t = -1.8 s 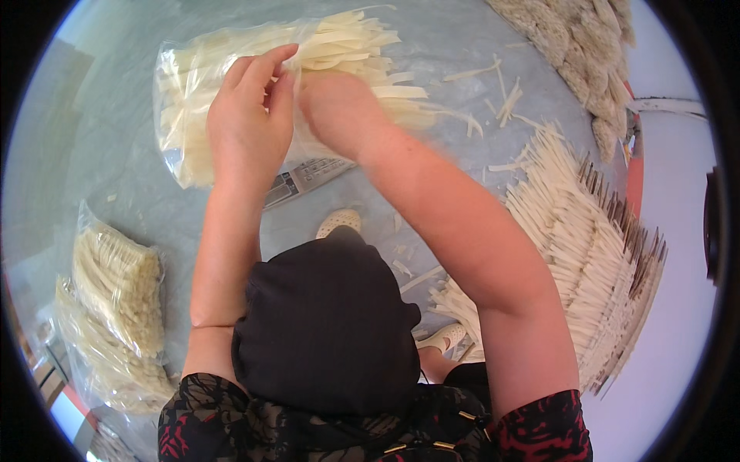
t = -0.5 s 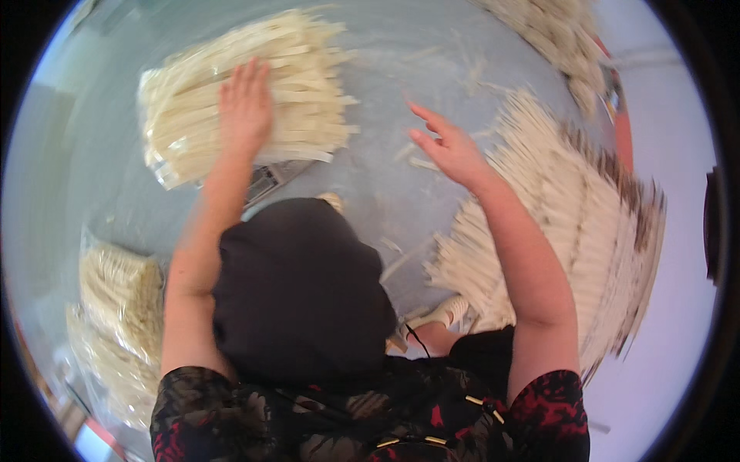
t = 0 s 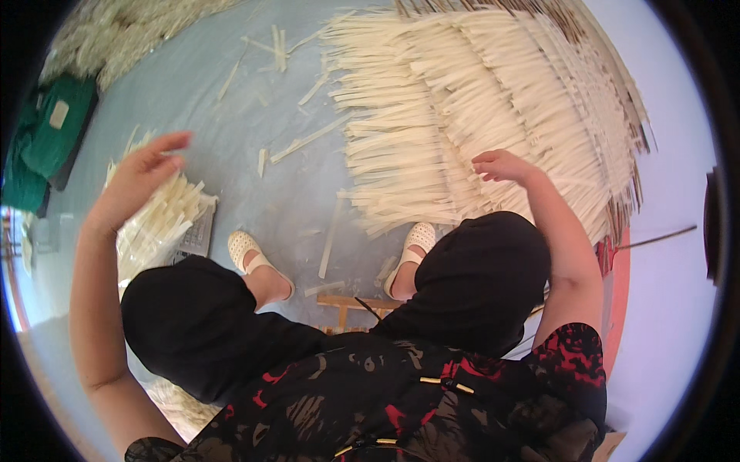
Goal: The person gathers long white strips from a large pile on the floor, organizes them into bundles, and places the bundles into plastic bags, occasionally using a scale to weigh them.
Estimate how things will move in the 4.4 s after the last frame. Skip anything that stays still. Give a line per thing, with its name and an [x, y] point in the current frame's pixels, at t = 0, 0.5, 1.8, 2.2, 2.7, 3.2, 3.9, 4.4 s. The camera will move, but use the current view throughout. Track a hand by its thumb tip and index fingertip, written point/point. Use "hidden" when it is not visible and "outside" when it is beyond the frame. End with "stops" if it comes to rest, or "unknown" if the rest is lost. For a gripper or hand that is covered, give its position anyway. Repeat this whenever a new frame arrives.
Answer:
bamboo drying pole: hidden hidden [416, 120] [405, 126] [408, 139] [373, 129] [405, 129] [408, 139]
bundle of long white strips: [387, 173] [387, 173] [399, 149] [396, 157] [400, 160] [388, 159] [395, 144] [396, 154]
left hand: [179, 166]/[190, 143] [358, 227]/[366, 210] [343, 87]/[352, 51] [333, 99]/[338, 90] [356, 125]/[364, 113] [190, 91]/[187, 96] [200, 75]/[220, 70] [231, 97]/[253, 92]
right hand: [477, 167]/[475, 162] [453, 232]/[458, 222] [519, 233]/[522, 210] [524, 210]/[524, 209] [522, 187]/[506, 182] [532, 207]/[523, 202] [555, 193]/[538, 182] [548, 181]/[528, 165]

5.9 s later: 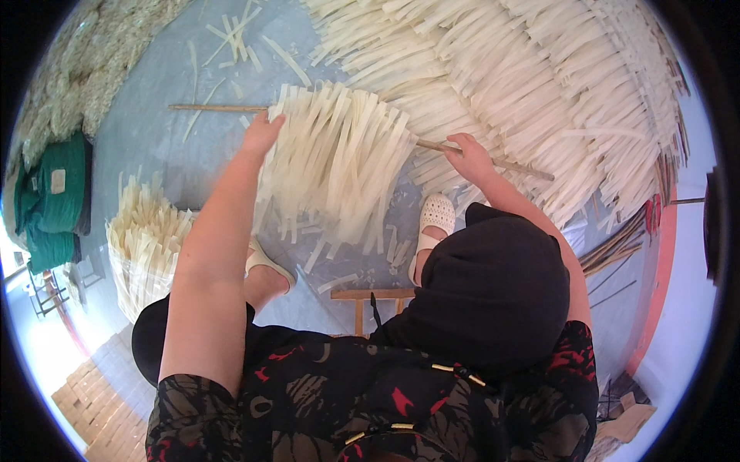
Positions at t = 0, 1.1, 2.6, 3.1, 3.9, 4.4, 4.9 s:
bamboo drying pole: [376, 129] [425, 163] [412, 148] [495, 176] [611, 224] [659, 329] [626, 374]
bundle of long white strips: [335, 156] [316, 155] [277, 158] [281, 169] [304, 165] stops
left hand: [281, 114]/[266, 114] [402, 150]/[410, 142] [333, 136]/[334, 130] [331, 145]/[329, 140] [337, 139]/[330, 120] [403, 252]/[450, 205] [536, 421]/[552, 385]
right hand: [446, 151]/[450, 138] [504, 207]/[508, 204] [447, 169]/[466, 171] [402, 182]/[413, 156] [575, 232]/[569, 189] [667, 328]/[677, 302] [650, 346]/[661, 344]

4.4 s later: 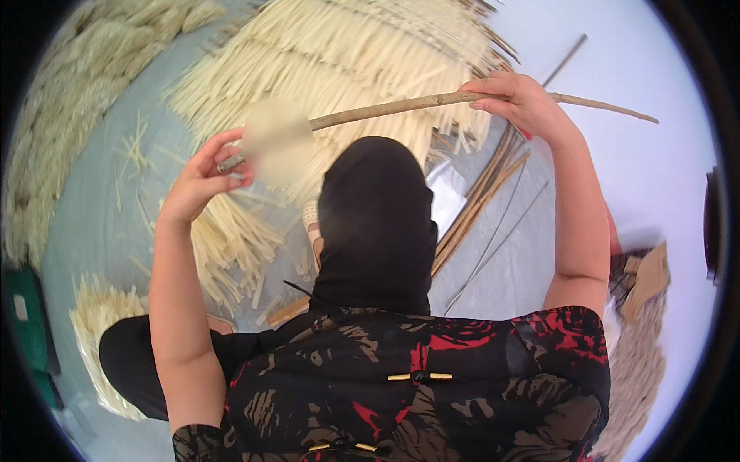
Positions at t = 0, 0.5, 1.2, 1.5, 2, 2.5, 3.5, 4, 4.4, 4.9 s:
bamboo drying pole: [445, 99] [506, 168] [476, 218] hidden hidden hidden hidden hidden hidden hidden
bundle of long white strips: [229, 245] [229, 245] [229, 245] [229, 245] [229, 245] [229, 245] [220, 246] [225, 256] [216, 271] [173, 212]
left hand: [238, 172]/[250, 140] [405, 217]/[409, 202] [399, 239]/[412, 230] [187, 179]/[197, 162] [78, 280]/[73, 264] [115, 258]/[113, 251] [181, 248]/[174, 254] [172, 250]/[196, 251] [181, 260]/[187, 259] [173, 240]/[147, 238]
right hand: [481, 105]/[470, 89] [534, 156]/[540, 144] [440, 251]/[448, 247] [434, 241]/[435, 233] [291, 77]/[278, 70] [139, 164]/[135, 160] [185, 233]/[206, 217] [196, 261]/[204, 240] [195, 282]/[191, 261] [146, 210]/[148, 217]

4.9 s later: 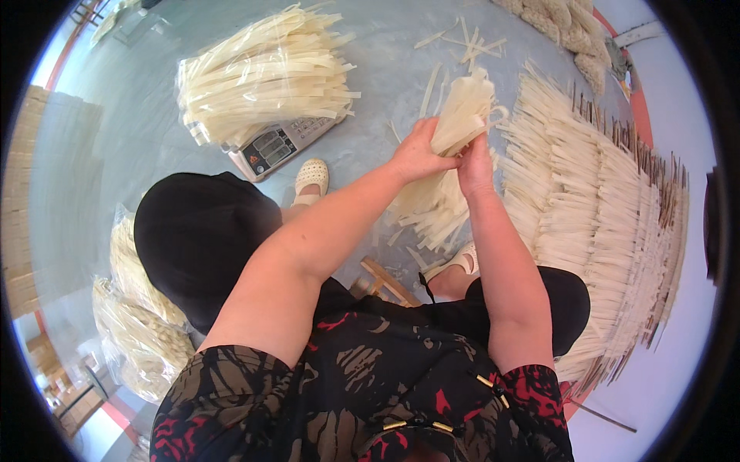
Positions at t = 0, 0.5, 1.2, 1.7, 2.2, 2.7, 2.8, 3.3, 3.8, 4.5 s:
bundle of long white strips: [456, 133] [464, 169] [484, 205] [506, 224] [502, 229] [487, 228] [485, 230] [444, 145] [429, 130] [396, 92]
left hand: [458, 164]/[441, 121] [481, 141]/[476, 114] [494, 173]/[498, 180] [522, 210]/[520, 207] [517, 203]/[512, 199] [499, 192]/[498, 192] [496, 189]/[496, 189] [414, 75]/[415, 76] [402, 66]/[406, 65] [353, 38]/[361, 39]
right hand: [481, 125]/[462, 117] [498, 137]/[496, 103] [553, 134]/[555, 111] [538, 100]/[513, 98] [515, 128]/[501, 115] [522, 111]/[501, 128] [524, 109]/[504, 116] [497, 162]/[479, 173] [482, 173]/[475, 172] [540, 205]/[525, 193]

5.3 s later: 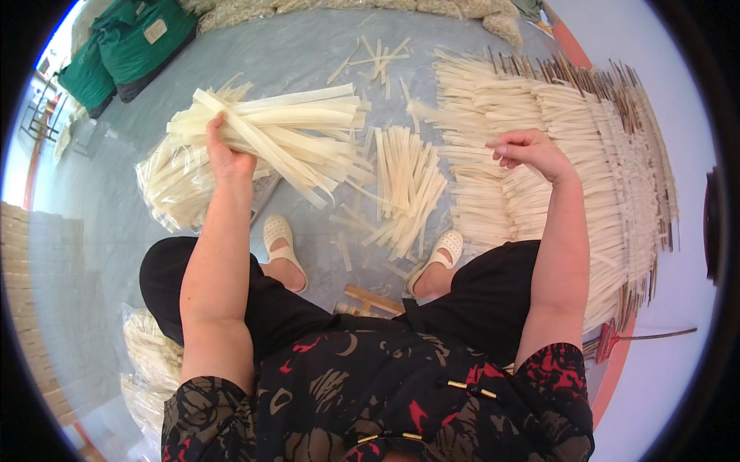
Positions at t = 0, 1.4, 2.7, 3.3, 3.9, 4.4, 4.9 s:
bundle of long white strips: [272, 133] [370, 175] [398, 206] [370, 158] [365, 173] [356, 160] [331, 125]
left hand: [220, 114]/[231, 108] [382, 134]/[378, 135] [424, 185]/[426, 169] [369, 115]/[363, 112] [348, 113]/[353, 113] [349, 103]/[338, 100] [315, 99]/[310, 99]
right hand: [499, 148]/[491, 147] [370, 185]/[383, 152] [400, 107]/[389, 108] [375, 153]/[391, 111] [360, 189]/[352, 162] [345, 191]/[351, 129] [327, 156]/[323, 118]

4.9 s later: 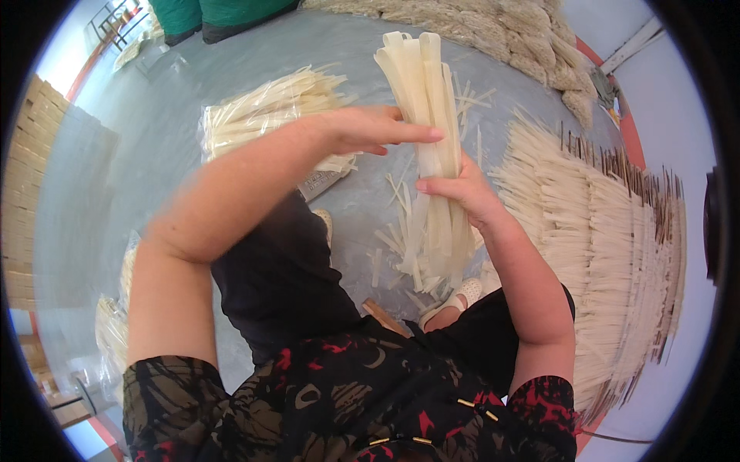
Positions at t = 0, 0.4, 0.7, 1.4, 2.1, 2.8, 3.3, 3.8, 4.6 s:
clear plastic bag of white strips: [266, 112] [266, 112] [266, 135] [257, 126] [258, 130] [257, 135] [258, 135] [257, 130] [255, 128]
bundle of long white strips: [434, 156] [403, 126] [370, 122] [330, 117] [333, 115] [329, 123] [344, 123] [337, 129] [320, 149]
left hand: [436, 129]/[417, 122] [312, 111]/[296, 105] [291, 118]/[285, 111] [273, 109]/[272, 105] [262, 109]/[262, 107] [265, 118]/[264, 115] [271, 123]/[272, 119] [264, 116]/[266, 111] [279, 117]/[276, 109]
right hand: [424, 184]/[425, 145] [396, 162]/[402, 129] [369, 147]/[372, 114] [359, 129]/[327, 103] [358, 126]/[331, 105] [369, 135]/[339, 110] [374, 136]/[350, 106] [366, 140]/[340, 115] [334, 154]/[301, 130]

